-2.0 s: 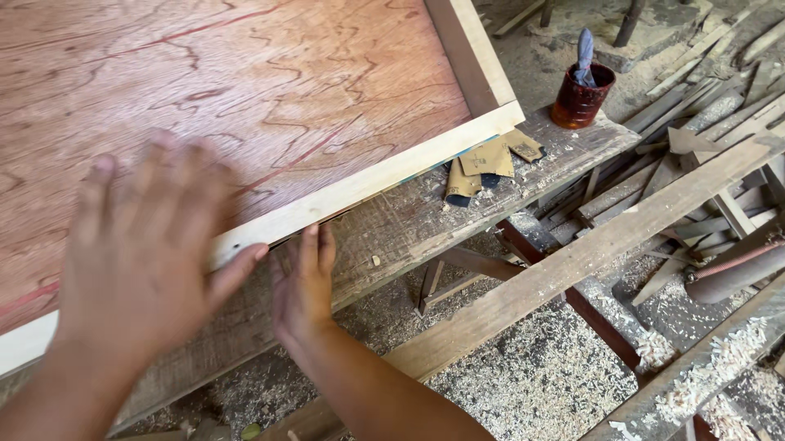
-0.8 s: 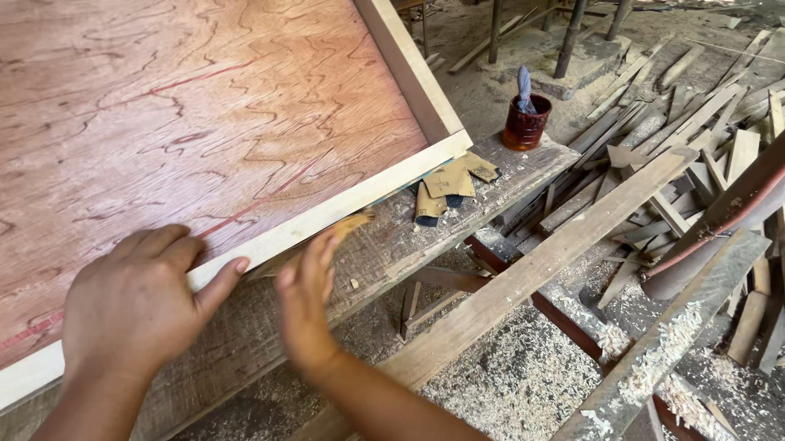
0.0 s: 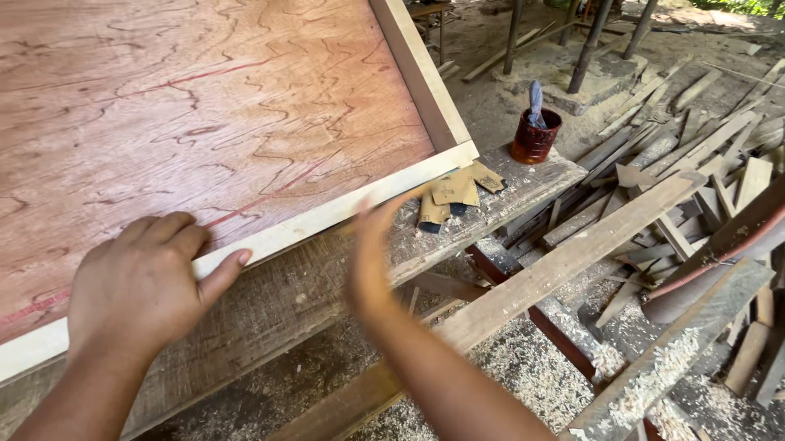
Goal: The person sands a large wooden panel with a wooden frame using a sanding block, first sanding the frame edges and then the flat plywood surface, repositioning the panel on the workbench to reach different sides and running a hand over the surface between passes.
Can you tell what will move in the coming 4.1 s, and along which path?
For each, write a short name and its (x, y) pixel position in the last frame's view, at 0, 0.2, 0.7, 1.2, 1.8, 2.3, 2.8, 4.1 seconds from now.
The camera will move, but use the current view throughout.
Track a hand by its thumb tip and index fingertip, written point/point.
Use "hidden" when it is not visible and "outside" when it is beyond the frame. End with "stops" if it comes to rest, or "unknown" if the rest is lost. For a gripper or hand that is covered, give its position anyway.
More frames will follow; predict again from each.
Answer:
folded tan sandpaper sheet with black grit side: (395, 203) (449, 180) (453, 177) (417, 195) (470, 169) (492, 147) (483, 132) (457, 181)
right hand: (392, 191)/(408, 185) (430, 155)/(456, 171) (435, 161)/(448, 169) (385, 185)/(435, 184) (465, 154)/(459, 149) (513, 162)/(476, 131) (508, 170)/(470, 148) (442, 190)/(471, 145)

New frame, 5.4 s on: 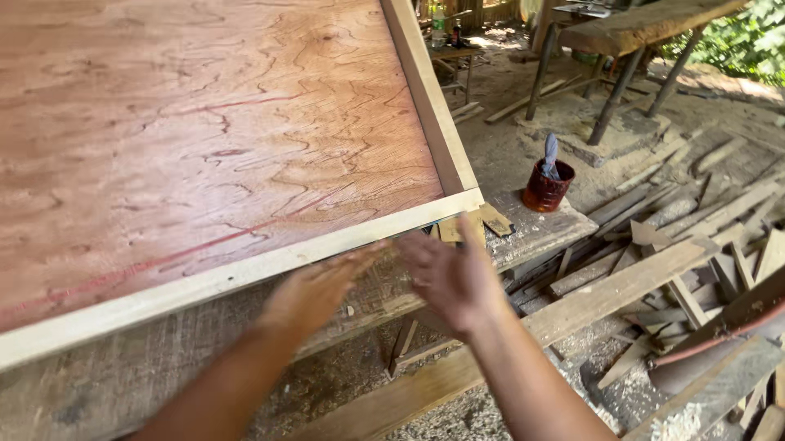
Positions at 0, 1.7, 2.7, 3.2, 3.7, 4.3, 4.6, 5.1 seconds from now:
folded tan sandpaper sheet with black grit side: (358, 256) (99, 297) outside (436, 205) (424, 203) (290, 249) (345, 250) (440, 161)
left hand: (332, 301)/(362, 274) (123, 337)/(175, 305) outside (433, 228)/(405, 210) (427, 224)/(402, 208) (298, 279)/(276, 228) (317, 238)/(307, 210) (420, 142)/(403, 108)
right hand: (476, 216)/(415, 234) (265, 291)/(289, 222) (287, 251)/(299, 238) (486, 234)/(464, 215) (492, 234)/(492, 216) (305, 239)/(318, 232) (398, 222)/(405, 216) (438, 178)/(467, 128)

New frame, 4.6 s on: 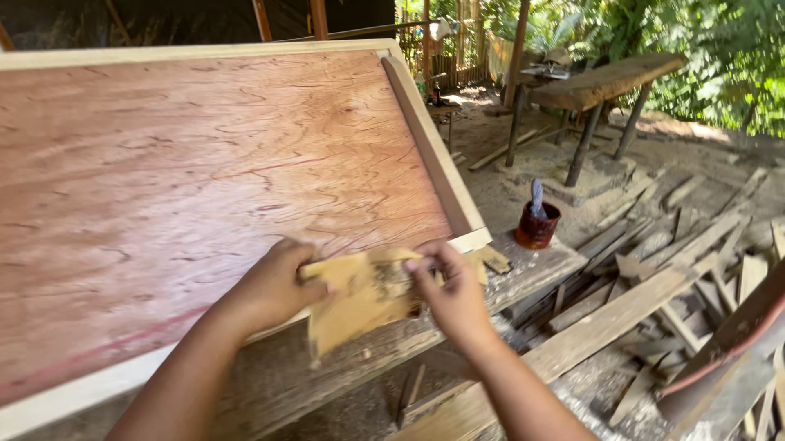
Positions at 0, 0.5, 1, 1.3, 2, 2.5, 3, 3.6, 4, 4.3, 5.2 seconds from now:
folded tan sandpaper sheet with black grit side: (362, 294) (440, 210) (401, 113) (438, 187) (391, 98) (423, 166) (400, 123) (398, 112) (432, 185) (422, 162) (455, 231)
left hand: (336, 284)/(325, 259) (422, 195)/(405, 167) (392, 223)/(376, 216) (391, 224)/(376, 226) (401, 226)/(386, 230) (409, 230)/(398, 235) (403, 228)/(388, 232) (410, 227)/(393, 230) (408, 228)/(389, 233) (413, 226)/(395, 229) (406, 230)/(390, 236)
right hand: (409, 265)/(414, 260) (438, 225)/(460, 180) (403, 133)/(412, 83) (433, 205)/(421, 149) (394, 101)/(390, 69) (423, 171)/(416, 133) (407, 127)/(402, 85) (400, 115)/(397, 73) (430, 183)/(427, 142) (417, 162)/(415, 125) (447, 238)/(440, 233)

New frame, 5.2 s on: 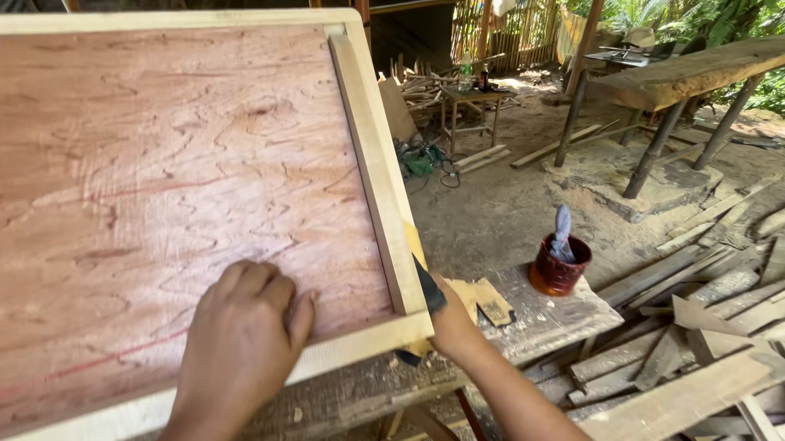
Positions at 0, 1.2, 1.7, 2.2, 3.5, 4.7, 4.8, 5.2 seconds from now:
folded tan sandpaper sheet with black grit side: (424, 276) (403, 173) (440, 324) (371, 203) (371, 225) (321, 38) (327, 41) (316, 43)
left hand: (306, 297)/(287, 300) (310, 293)/(288, 299) (308, 292)/(286, 297) (311, 295)/(292, 299) (310, 296)/(291, 301) (311, 299)/(284, 258) (290, 265)/(262, 202) (241, 195)/(206, 142)
right hand: (409, 285)/(406, 274) (400, 209)/(403, 217) (448, 323)/(436, 316) (373, 199)/(405, 206) (376, 224)/(400, 199) (324, 60)/(332, 42) (320, 66)/(333, 40) (321, 68)/(329, 49)

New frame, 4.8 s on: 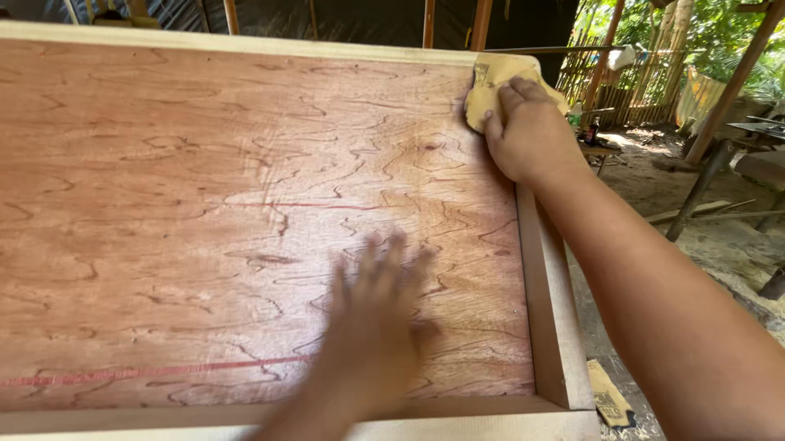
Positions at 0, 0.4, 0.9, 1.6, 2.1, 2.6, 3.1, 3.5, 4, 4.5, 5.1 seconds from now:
folded tan sandpaper sheet with black grit side: (503, 86) (494, 87) (495, 79) (495, 108) (492, 79) (495, 109) (505, 166) (515, 270) (518, 283) (436, 381) (355, 363)
left hand: (442, 310)/(426, 238) (399, 225)/(378, 168) (397, 223)/(378, 164) (391, 227)/(373, 170) (390, 228)/(365, 174) (391, 226)/(362, 174) (392, 227)/(366, 175) (554, 403)/(525, 265) (504, 349)/(505, 330) (474, 414)/(433, 396) (449, 396)/(427, 361)
right hand: (491, 109)/(507, 85) (494, 112)/(502, 94) (488, 100)/(496, 90) (488, 148)/(501, 123) (475, 109)/(493, 80) (488, 165)/(509, 114) (491, 214)/(505, 175) (564, 303)/(535, 267) (606, 342)/(563, 323) (594, 364)/(544, 338) (469, 378)/(473, 330)

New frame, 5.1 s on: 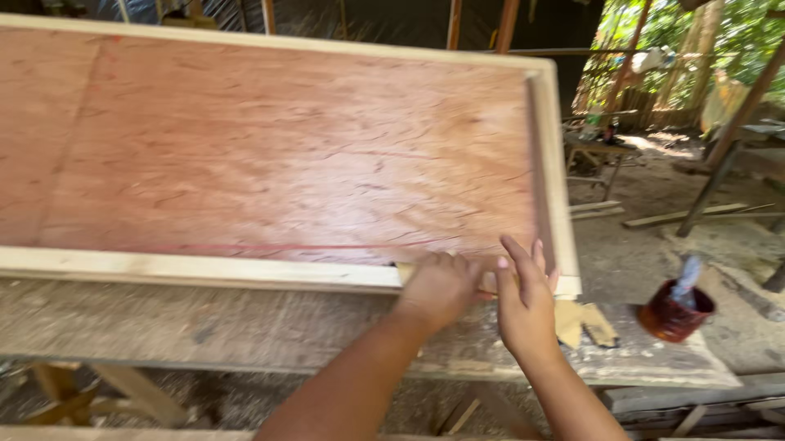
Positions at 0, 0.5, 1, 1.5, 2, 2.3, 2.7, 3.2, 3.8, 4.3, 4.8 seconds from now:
folded tan sandpaper sheet with black grit side: (417, 269) (33, 258) (273, 258) (285, 257) outside (86, 265) outside (159, 287) (81, 249) (83, 254) outside
left hand: (482, 292)/(468, 269) (43, 241)/(61, 250) (310, 288)/(296, 279) (318, 282)/(326, 256) outside (6, 294)/(74, 300) outside (121, 296)/(165, 300) (85, 264)/(114, 247) (79, 262)/(72, 246) outside
right hand: (500, 264)/(503, 241) (387, 267)/(405, 264) (409, 265)/(415, 257) (372, 251)/(379, 242) (110, 218)/(144, 210) (131, 208)/(172, 206) (124, 210)/(165, 202) (128, 212)/(166, 200) (113, 203)/(153, 189) (143, 198)/(177, 196) outside

